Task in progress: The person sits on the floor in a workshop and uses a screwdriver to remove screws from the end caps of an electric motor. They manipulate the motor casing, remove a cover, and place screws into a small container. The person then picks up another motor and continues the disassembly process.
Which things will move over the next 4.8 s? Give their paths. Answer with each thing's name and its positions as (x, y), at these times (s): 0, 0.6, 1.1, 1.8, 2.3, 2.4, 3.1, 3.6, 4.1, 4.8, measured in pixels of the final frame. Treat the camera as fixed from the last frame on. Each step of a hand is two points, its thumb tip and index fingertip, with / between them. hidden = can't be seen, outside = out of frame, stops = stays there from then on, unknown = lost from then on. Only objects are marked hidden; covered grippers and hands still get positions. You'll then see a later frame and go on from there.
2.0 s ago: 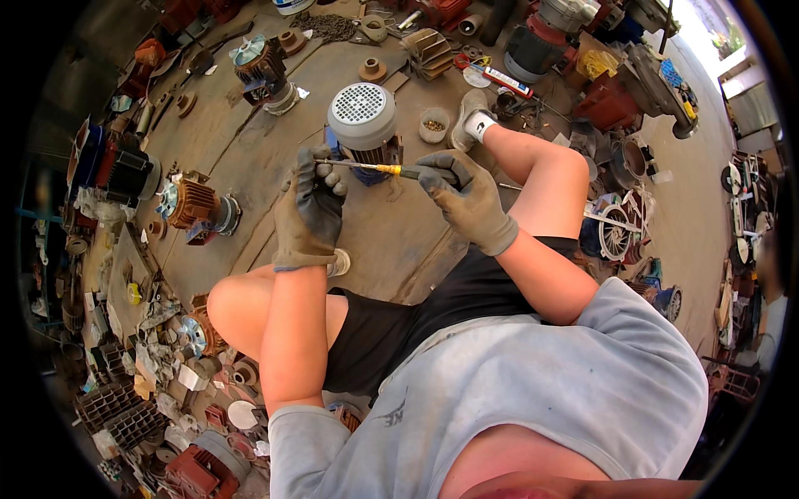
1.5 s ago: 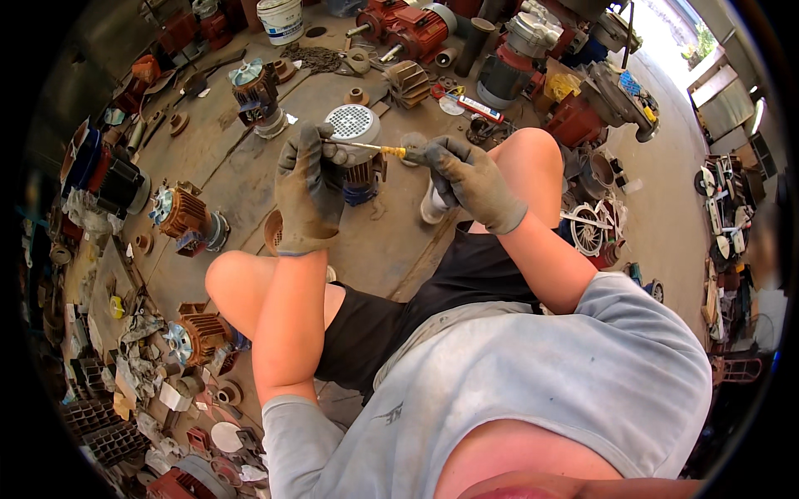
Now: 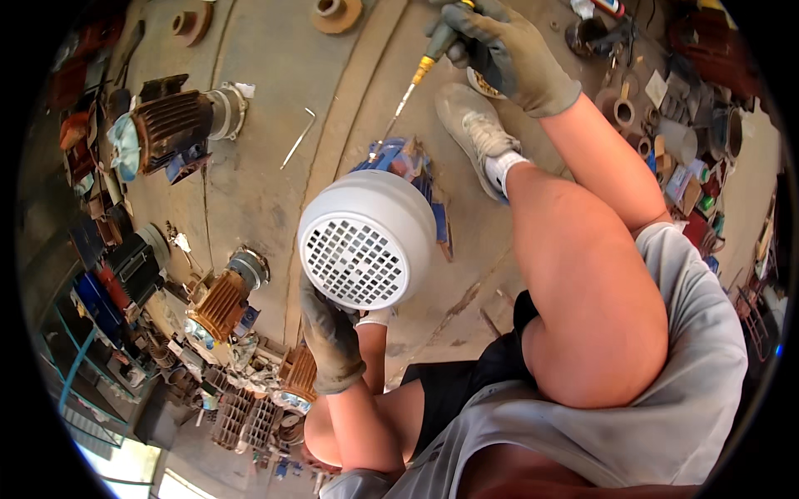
green and yellow screwdriver: (423, 69) (403, 84) (398, 89) (399, 89) (382, 82) (379, 76) (387, 81) stops
small brass screw: (376, 150) (372, 162) (370, 169) (375, 167) (380, 143) (383, 132) (385, 148) (382, 160) (384, 155) (381, 162)
left hand: (301, 293)/(318, 256) (303, 270)/(320, 248) (321, 263)/(328, 235) (319, 281)/(313, 251) unknown
right hand: (454, 8)/(434, 1) (428, 35)/(410, 30) (418, 37)/(400, 34) (416, 36)/(395, 33) (395, 25)/(370, 25) (393, 22)/(366, 24) (395, 28)/(375, 32) (387, 41)/(390, 41) (376, 29)/(375, 35) (386, 28)/(369, 28)

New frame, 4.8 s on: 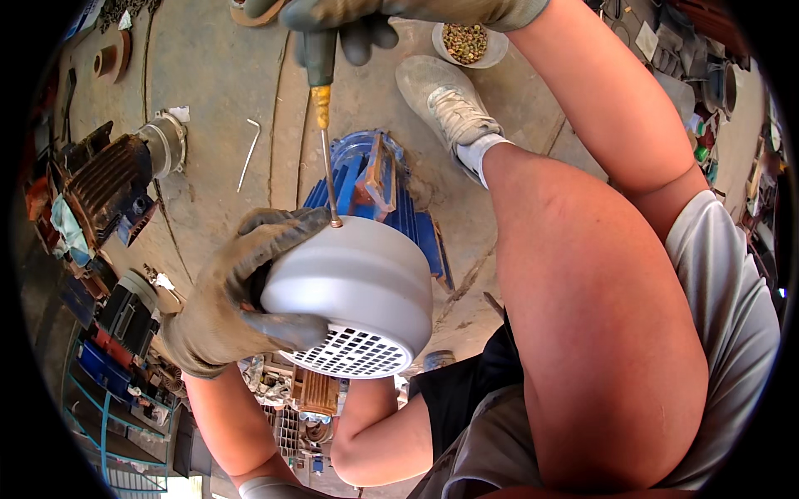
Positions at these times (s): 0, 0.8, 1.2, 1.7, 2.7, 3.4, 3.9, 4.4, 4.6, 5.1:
green and yellow screwdriver: (321, 100) (320, 99) (332, 97) (336, 101) (333, 100) (319, 103) (322, 92) outside hidden hidden
blue motor with grey fan cover: (353, 264) (353, 264) (353, 264) (353, 264) (353, 264) (353, 264) (353, 264) (361, 233) (351, 197) (336, 233)
left hand: (326, 324)/(314, 225) (341, 165)/(345, 160) (315, 182)/(318, 181) (312, 208)/(308, 225) (318, 206)/(308, 228) (317, 204)/(309, 224) (312, 199)/(311, 201) (285, 220)/(296, 202) (293, 219)/(298, 205) (373, 270)/(377, 245)
right hand: (293, 10)/(278, 16) (278, 7)/(274, 10) (288, 4)/outside (293, 6)/(314, 15) (308, 21)/(293, 21) (284, 8)/(268, 15) (273, 25)/(284, 25) outside (738, 62)/(714, 40) unknown

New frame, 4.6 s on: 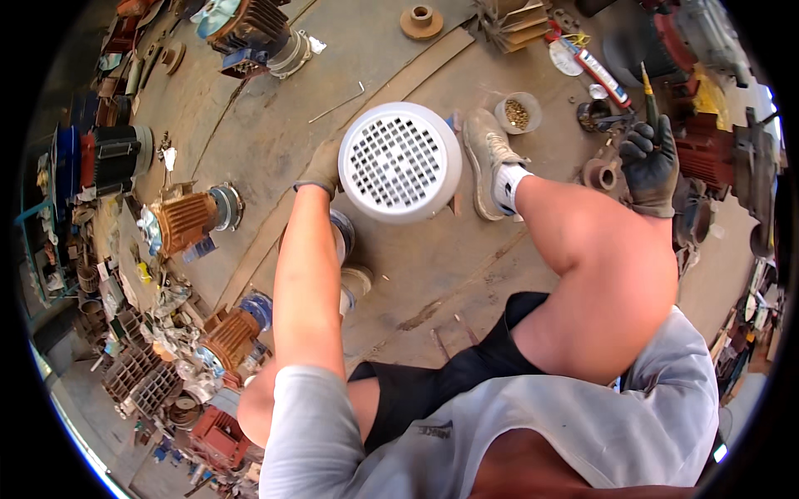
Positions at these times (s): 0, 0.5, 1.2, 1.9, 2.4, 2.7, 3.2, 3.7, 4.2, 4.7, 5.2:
green and yellow screwdriver: (648, 90) (755, 253) (448, 409) (431, 395) (437, 394) (432, 374) (478, 282) (447, 271) (451, 248) (460, 242) (446, 274)
blue motor with grey fan cover: (401, 162) (376, 180) (389, 205) stops
small brass screw: hidden hidden (366, 355) (356, 383) (372, 384) (369, 348) (472, 252) (421, 228) (442, 202) (461, 182) (429, 212)
left hand: (359, 144)/(364, 143) (380, 224)/(387, 216) (337, 366)/(353, 356) (326, 372)/(352, 378) (347, 376)/(355, 375) (344, 346)/(364, 330) (403, 228)/(315, 201) (397, 229)/(321, 185) (396, 233)/(329, 190) (402, 247)/(339, 203) (384, 227)/(327, 179)
right hand: (668, 123)/(650, 109) (738, 309)/(725, 256) (477, 427)/(457, 403) (467, 413)/(447, 394) (472, 408)/(453, 391) (456, 392)/(442, 375) (478, 301)/(472, 288) (452, 291)/(448, 281) (454, 272)/(455, 260) (459, 261)/(454, 249) (454, 300)/(447, 288)

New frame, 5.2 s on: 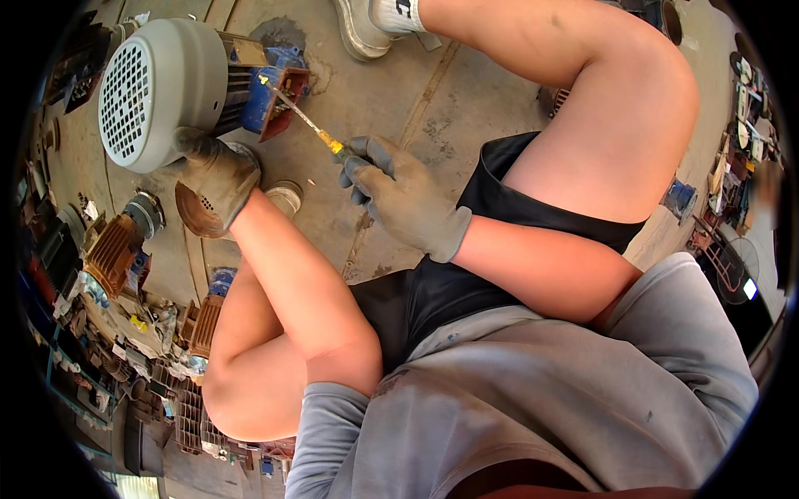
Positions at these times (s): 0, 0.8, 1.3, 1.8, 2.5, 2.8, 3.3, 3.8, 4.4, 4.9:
green and yellow screwdriver: (332, 143) (342, 139) (348, 157) (333, 172) (324, 165) (341, 154) (377, 121) (343, 96) (326, 45) (338, 34)
small brass screw: (265, 81) (275, 70) (285, 87) (270, 107) (258, 113) (280, 94) hidden hidden hidden hidden
left hand: (178, 133)/(141, 130) (229, 132)/(173, 138) (252, 126)/(197, 113) (243, 122)/(190, 117) (231, 124)/(187, 121) (232, 145)/(185, 127) (153, 122)/(171, 107) (166, 103)/(169, 95) (154, 96)/(166, 94) (207, 87)/(216, 79)
right hand: (358, 171)/(346, 161) (363, 168)/(352, 155) (372, 189)/(358, 175) (359, 201)/(351, 186) (349, 191)/(343, 172) (362, 177)/(350, 166) (378, 144)/(359, 138) (367, 110)/(341, 102) (344, 66)/(323, 59) (352, 59)/(330, 52)

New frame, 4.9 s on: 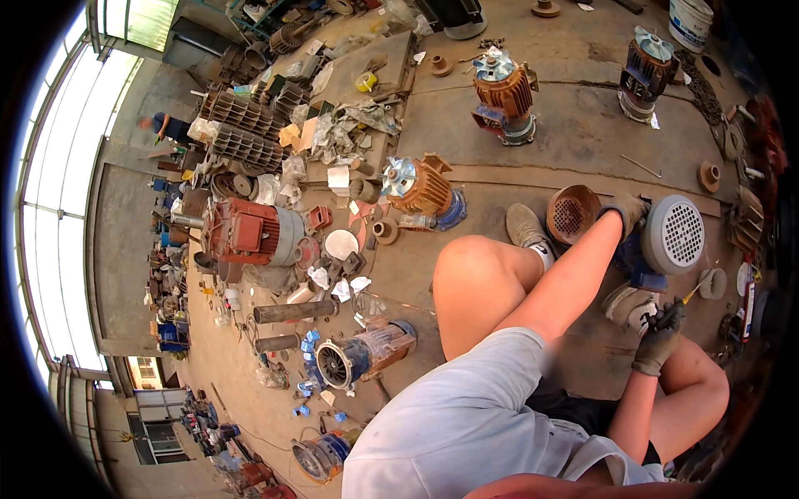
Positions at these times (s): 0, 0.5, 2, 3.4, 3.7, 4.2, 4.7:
green and yellow screwdriver: (687, 298) (688, 298) (708, 309) (671, 342) (656, 340) (631, 324) (631, 325)
small brass screw: hidden hidden (741, 280) hidden (675, 320) (659, 284) (658, 286)
left hand: (638, 213)/(642, 218) (643, 200)/(646, 209) (678, 214)/(671, 212) (639, 255)/(637, 204) (640, 257)/(638, 205) (643, 258)/(639, 209) (660, 274)/(661, 212)
right hand: (679, 309)/(675, 295) (680, 309)/(675, 294) (702, 323)/(700, 307) (662, 360)/(660, 344) (649, 353)/(646, 342) (625, 339)/(622, 328) (624, 338)/(623, 329)

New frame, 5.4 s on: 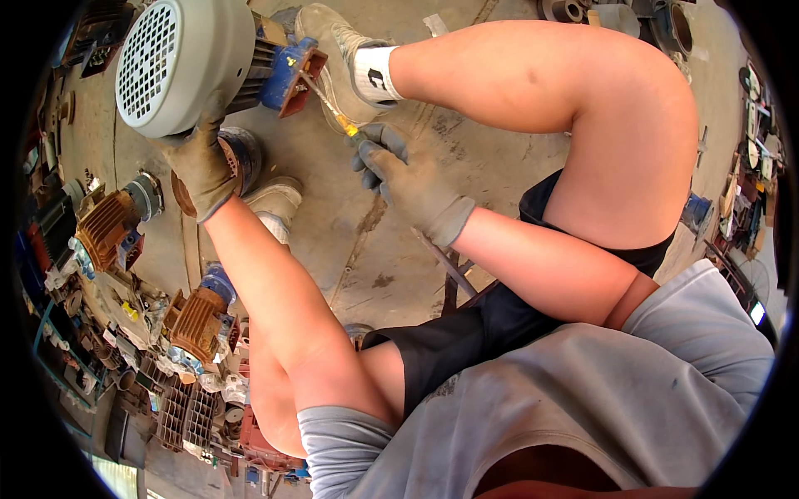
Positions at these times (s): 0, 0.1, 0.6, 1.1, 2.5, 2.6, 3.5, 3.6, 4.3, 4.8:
green and yellow screwdriver: (348, 127) (345, 128) (341, 125) (347, 120) (333, 130) (333, 131) (320, 138) (319, 139) (313, 135) (318, 118)
small brass screw: (291, 61) (283, 64) (278, 58) (301, 52) (266, 74) (266, 75) (244, 87) (243, 88) (237, 82) (249, 73)
left hand: (217, 90)/(168, 83) (217, 90)/(167, 84) (213, 92)/(166, 86) (209, 93)/(165, 96) (197, 105)/(167, 97) (199, 103)/(167, 97) (208, 97)/(167, 96) (208, 97)/(166, 98) (211, 97)/(169, 93) (226, 98)/(163, 94)
right hand: (366, 151)/(354, 140) (363, 152)/(351, 140) (362, 152)/(351, 145) (359, 139)/(345, 135) (356, 146)/(341, 141) (356, 147)/(341, 142) (347, 153)/(336, 140) (344, 153)/(334, 141) (338, 153)/(334, 146) (349, 140)/(350, 143)

